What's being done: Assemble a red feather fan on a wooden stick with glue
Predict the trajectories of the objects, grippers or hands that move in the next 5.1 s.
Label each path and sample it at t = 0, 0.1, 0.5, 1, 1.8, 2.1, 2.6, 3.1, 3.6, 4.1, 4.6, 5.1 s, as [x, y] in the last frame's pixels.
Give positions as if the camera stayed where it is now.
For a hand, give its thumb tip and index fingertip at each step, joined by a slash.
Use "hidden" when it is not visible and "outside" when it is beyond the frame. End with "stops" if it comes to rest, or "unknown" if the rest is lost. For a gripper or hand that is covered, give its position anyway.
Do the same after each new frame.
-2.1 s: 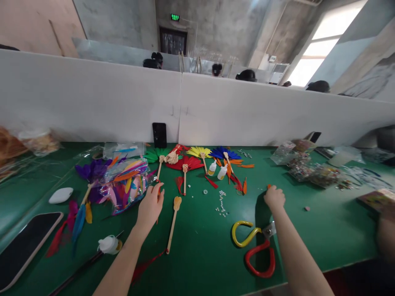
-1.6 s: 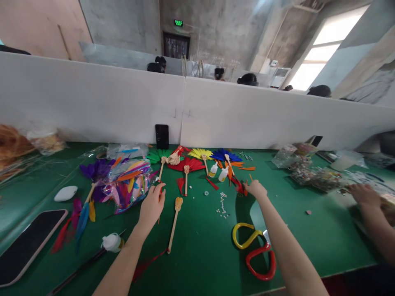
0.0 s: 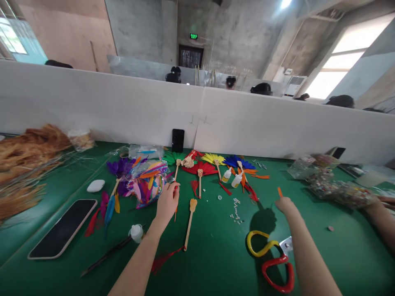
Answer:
pair of orange feathers: hidden [279, 189] [193, 197] [183, 202] [193, 191] [189, 194] [189, 193] [188, 195] [177, 197] [175, 199] [176, 202] [176, 204]
orange feather: hidden hidden hidden hidden hidden hidden hidden hidden [245, 178] [244, 179] [244, 182] [176, 197]
left hand: [177, 188]/[180, 185] [182, 189]/[184, 187] [188, 190]/[193, 188] [185, 190]/[191, 193] [186, 205]/[204, 196] [184, 203]/[201, 193] [178, 189]/[180, 182] [188, 191]/[183, 201] [184, 197]/[175, 204] [179, 193]/[178, 190] [188, 194]/[189, 194] [180, 196]/[180, 190]

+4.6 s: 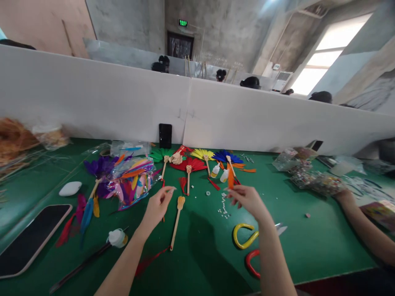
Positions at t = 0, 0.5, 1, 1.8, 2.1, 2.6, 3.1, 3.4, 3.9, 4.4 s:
orange feather: [231, 178] [161, 197] hidden hidden hidden hidden hidden hidden hidden hidden
small bunch of orange feathers: [233, 166] [233, 166] [233, 166] [233, 166] [219, 158] [222, 161] [228, 161] [234, 158] [166, 201] [168, 206]
left hand: [173, 193]/[175, 193] [165, 195]/[166, 189] [169, 197]/[171, 191] [175, 213]/[178, 208] [174, 213]/[177, 208] [174, 213]/[177, 208] [173, 214]/[176, 208] [173, 214]/[177, 208] [152, 204]/[152, 199] [156, 203]/[156, 200]
right hand: [226, 191]/[224, 193] [183, 212]/[180, 214] [234, 187]/[236, 188] unknown

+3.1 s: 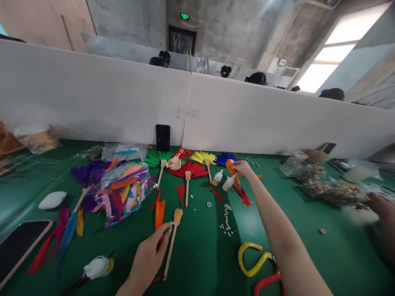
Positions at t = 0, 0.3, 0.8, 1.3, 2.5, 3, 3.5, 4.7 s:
small bunch of orange feathers: [232, 169] [240, 165] [160, 217] [163, 217] stops
orange feather: [259, 177] [259, 177] [259, 177] [259, 177] [254, 174] [245, 177] [246, 180] [162, 201]
left hand: [168, 235]/[172, 225] [168, 235]/[172, 226] [142, 225]/[143, 217] [147, 225]/[148, 218] [160, 226]/[159, 219] [160, 227]/[159, 220] [160, 228]/[160, 220] [137, 228]/[141, 218]
right hand: [230, 163]/[231, 161] [239, 159]/[239, 158] [156, 217]/[162, 206] [162, 214]/[156, 210] [238, 172]/[241, 167] [245, 179]/[246, 177] [248, 182]/[249, 180] [166, 219]/[154, 220]

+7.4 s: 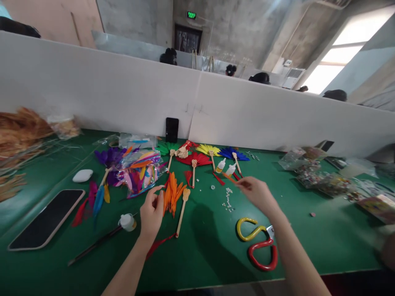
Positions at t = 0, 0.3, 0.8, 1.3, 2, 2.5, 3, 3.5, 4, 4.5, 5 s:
white glue bottle with yellow label: [128, 222] [128, 222] [128, 222] [128, 222] [128, 222] [130, 223] [163, 210] [168, 209] [180, 199] [191, 190] [193, 190]
wooden fan stick with red tassel: [182, 212] [182, 212] [182, 212] [183, 210] [186, 222] [185, 223] [188, 226] stops
thin orange feather: [229, 178] [176, 192] hidden hidden hidden hidden hidden hidden hidden hidden hidden
left hand: [163, 194]/[163, 188] [165, 194]/[165, 185] [169, 197]/[170, 190] [170, 201]/[170, 193] [137, 228]/[118, 213] [137, 225]/[137, 216] [171, 217]/[166, 215] [177, 213]/[169, 209] [180, 200]/[176, 199] [198, 196]/[191, 194] [200, 201]/[200, 186]
right hand: [238, 185]/[235, 185] [184, 190]/[180, 193] [184, 184]/[183, 171] [178, 240]/[175, 226] [183, 253]/[178, 241] [176, 268]/[173, 263] [180, 248]/[183, 252] [200, 233]/[198, 223] [179, 211]/[180, 201] [190, 198]/[189, 193] [193, 198]/[190, 191]

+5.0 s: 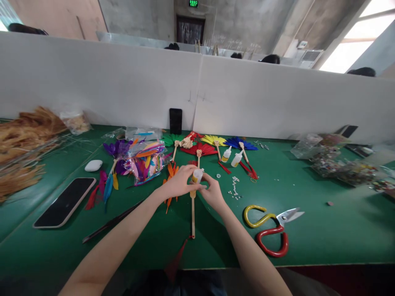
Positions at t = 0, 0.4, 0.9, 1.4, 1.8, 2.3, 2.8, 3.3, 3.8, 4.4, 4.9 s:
left hand: [203, 186]/[204, 172] [203, 182]/[204, 174] [202, 182]/[203, 175] [202, 181]/[203, 175] [203, 182]/[203, 176] [202, 180]/[203, 175] [201, 181]/[202, 175] [202, 179]/[204, 171] [205, 184]/[205, 175] [203, 179]/[205, 171] [190, 187]/[193, 175]

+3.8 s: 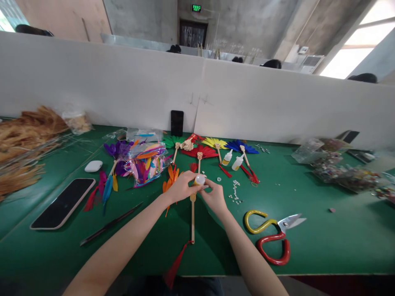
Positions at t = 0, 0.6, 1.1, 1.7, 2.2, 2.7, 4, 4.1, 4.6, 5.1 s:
white glue bottle with yellow label: [199, 180] [199, 176] [202, 178] [197, 182] [198, 183] [198, 181] [207, 178] [209, 177] [203, 181] [206, 181]
left hand: [205, 187]/[206, 179] [204, 182]/[206, 174] [191, 191]/[194, 178] [197, 245]/[206, 228] [196, 244]/[206, 228] [195, 244]/[206, 228] [201, 240]/[206, 225] stops
right hand: [200, 188]/[195, 181] [199, 183]/[195, 177] [197, 183]/[196, 180] [192, 188]/[194, 181] [192, 188]/[193, 182] [195, 186]/[195, 180] [200, 182]/[202, 177] [201, 181]/[203, 176] [198, 184]/[199, 180] [201, 184]/[201, 179]

